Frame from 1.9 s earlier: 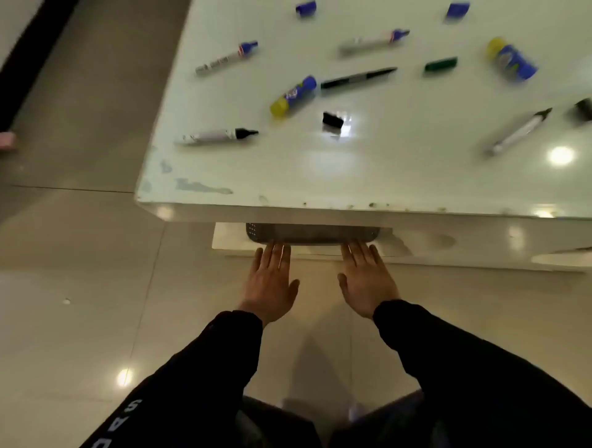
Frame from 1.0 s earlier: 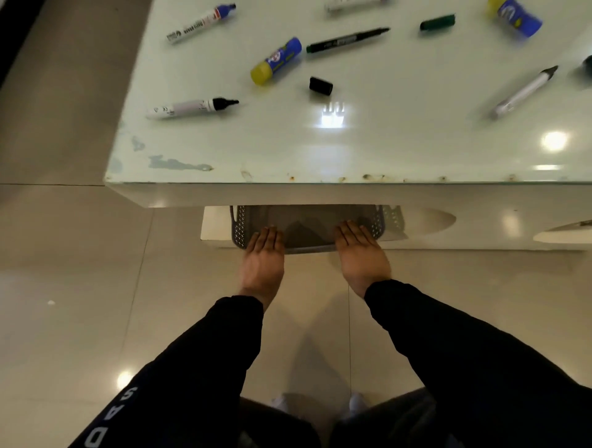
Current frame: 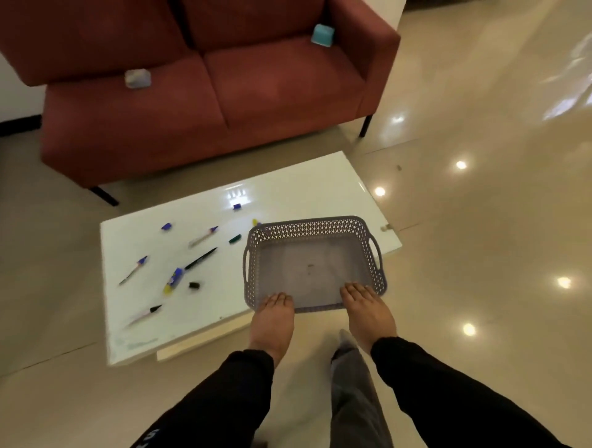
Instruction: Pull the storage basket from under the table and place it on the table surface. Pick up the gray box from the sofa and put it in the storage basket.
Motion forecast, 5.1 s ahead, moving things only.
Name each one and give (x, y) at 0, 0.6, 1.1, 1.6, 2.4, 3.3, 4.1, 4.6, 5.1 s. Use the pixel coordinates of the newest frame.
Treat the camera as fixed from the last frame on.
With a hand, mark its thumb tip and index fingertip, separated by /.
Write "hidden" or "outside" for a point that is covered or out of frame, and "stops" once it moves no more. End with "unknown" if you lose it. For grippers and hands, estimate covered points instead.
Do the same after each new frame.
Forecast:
gray perforated storage basket: (313, 264) (349, 217) stops
left hand: (286, 301)/(292, 284) (342, 246)/(340, 240) (344, 257)/(333, 241) (221, 381)/(203, 352) outside outside (62, 59)/(66, 63) (113, 74)/(115, 71) (115, 86)/(118, 75)
right hand: (357, 298)/(345, 273) (389, 233)/(376, 224) (381, 247)/(371, 232) (246, 342)/(242, 306) outside outside (77, 50)/(99, 54) (117, 64)/(141, 60) (117, 72)/(138, 69)

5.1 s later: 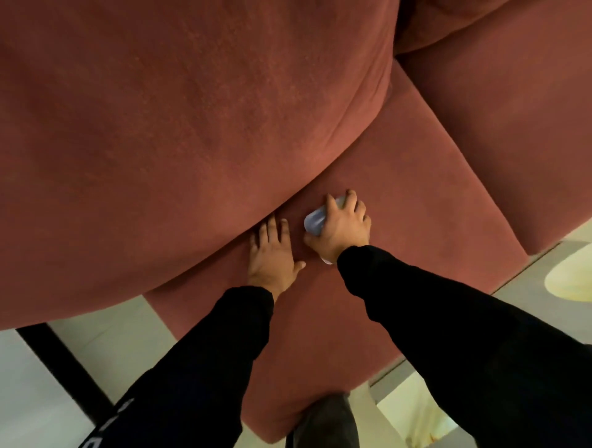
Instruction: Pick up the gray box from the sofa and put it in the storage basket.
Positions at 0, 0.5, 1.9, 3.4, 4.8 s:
gray square box: (327, 226) (467, 408) outside outside outside
left hand: (304, 260)/(280, 219) (423, 406)/(426, 356) outside outside outside
right hand: (305, 237)/(328, 198) outside/(519, 418) outside outside outside

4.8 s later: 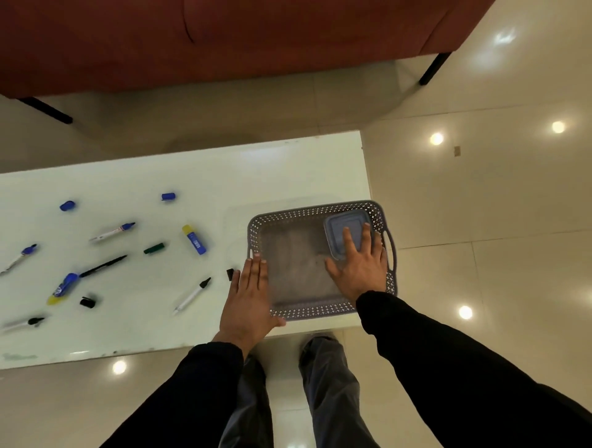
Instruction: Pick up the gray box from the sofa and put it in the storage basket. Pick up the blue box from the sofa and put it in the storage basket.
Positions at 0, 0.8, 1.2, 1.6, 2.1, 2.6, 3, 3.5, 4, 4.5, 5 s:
left hand: (288, 317)/(259, 258) outside outside outside outside outside outside outside outside outside outside
right hand: (328, 258)/(349, 227) outside outside outside outside outside outside outside outside outside outside

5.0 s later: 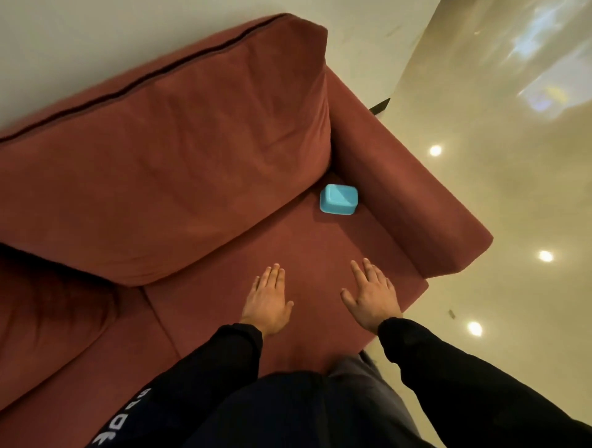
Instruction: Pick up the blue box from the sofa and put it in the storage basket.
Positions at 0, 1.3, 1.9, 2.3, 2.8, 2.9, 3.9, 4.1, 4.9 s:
blue box with white lid: (339, 200) (332, 210) (190, 442) outside outside outside hidden hidden hidden
left hand: (292, 296)/(279, 264) (310, 259)/(279, 226) outside outside outside outside unknown
right hand: (344, 286)/(356, 259) (327, 229)/(320, 202) outside/(188, 430) outside outside outside unknown

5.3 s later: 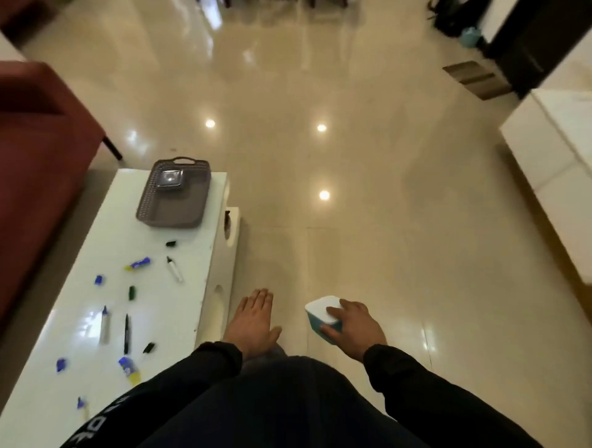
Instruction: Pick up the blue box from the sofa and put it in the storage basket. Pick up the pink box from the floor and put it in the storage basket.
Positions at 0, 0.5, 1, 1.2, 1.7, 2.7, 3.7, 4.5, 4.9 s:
blue box with white lid: (327, 315) (260, 192) (200, 159) (181, 161) (155, 196) (157, 203) stops
left hand: (278, 319)/(267, 285) (226, 211)/(207, 197) (182, 182)/(158, 184) (175, 184)/(151, 190) (172, 209)/(149, 218) (169, 196)/(145, 207) (221, 378)/(198, 428) outside outside
right hand: (321, 322)/(328, 305) (257, 199)/(261, 190) (203, 159)/(197, 156) (187, 159)/(177, 158) (166, 190)/(150, 194) (171, 180)/(152, 186) (191, 352)/(157, 378) outside outside

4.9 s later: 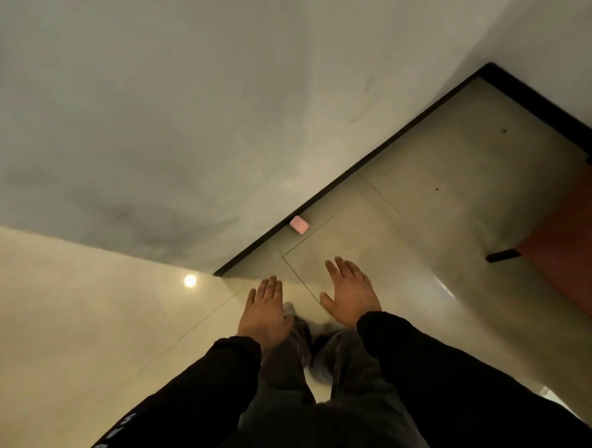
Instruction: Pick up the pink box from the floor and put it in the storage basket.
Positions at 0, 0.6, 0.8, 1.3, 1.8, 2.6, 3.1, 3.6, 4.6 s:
small pink box: (299, 224) (299, 224) (298, 225) (303, 227) (347, 253) outside outside outside outside
left hand: (293, 308)/(276, 276) (298, 256)/(286, 239) (296, 252)/(284, 235) (299, 253)/(286, 236) (323, 256)/(323, 226) outside outside outside outside
right hand: (322, 292)/(329, 259) (304, 239)/(308, 222) (298, 234)/(306, 217) (307, 236)/(310, 219) (340, 263)/(363, 243) outside outside outside outside

